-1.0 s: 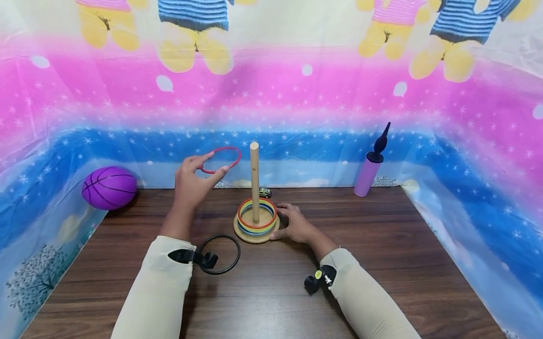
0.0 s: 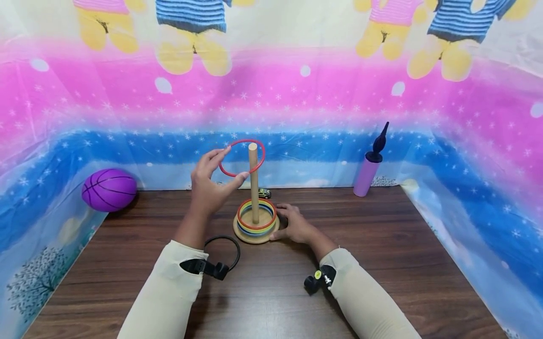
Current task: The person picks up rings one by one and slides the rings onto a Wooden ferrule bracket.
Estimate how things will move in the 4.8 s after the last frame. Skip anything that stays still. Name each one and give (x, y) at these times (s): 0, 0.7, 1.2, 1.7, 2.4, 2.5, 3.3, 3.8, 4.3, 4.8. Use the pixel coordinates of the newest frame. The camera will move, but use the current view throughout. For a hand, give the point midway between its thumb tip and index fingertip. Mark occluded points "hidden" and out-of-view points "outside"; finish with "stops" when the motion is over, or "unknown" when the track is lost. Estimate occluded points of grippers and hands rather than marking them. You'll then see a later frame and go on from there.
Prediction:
red ring: (242, 158) (252, 191) (256, 206) (257, 210) stops
left hand: (237, 162) (244, 193) (247, 205) (249, 210) (247, 212) (247, 212) (246, 211) (229, 218) (222, 236) (215, 249)

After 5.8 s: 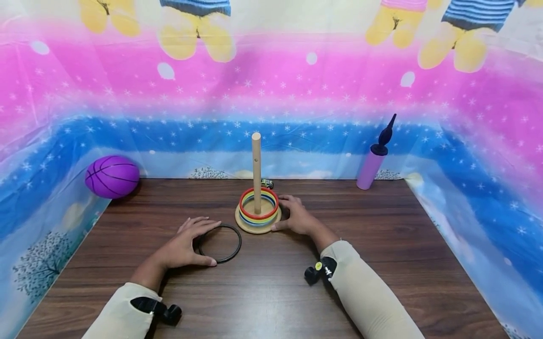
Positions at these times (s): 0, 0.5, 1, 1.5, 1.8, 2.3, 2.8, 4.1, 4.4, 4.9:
black ring: (220, 244) (218, 236) (215, 222) (213, 195) (215, 181) (210, 153) (227, 135) (255, 175) (255, 182) (257, 196)
left hand: (216, 237) (216, 231) (214, 220) (211, 195) (213, 181) (209, 154) (226, 138) (250, 173) (251, 181) (254, 192)

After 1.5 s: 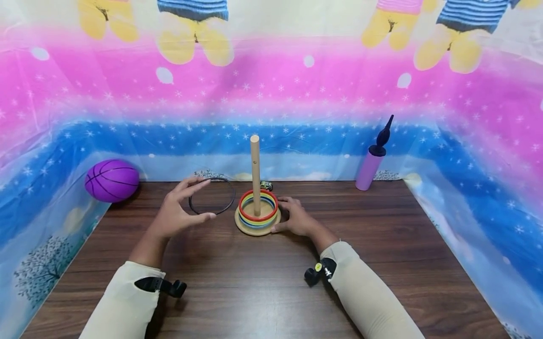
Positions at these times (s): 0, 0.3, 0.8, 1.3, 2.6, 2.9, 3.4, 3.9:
black ring: (212, 197) (214, 183) (209, 156) (226, 138) (254, 177) (254, 184) (257, 198) (258, 203)
left hand: (210, 198) (213, 184) (208, 157) (224, 140) (249, 175) (250, 183) (253, 194) (255, 200)

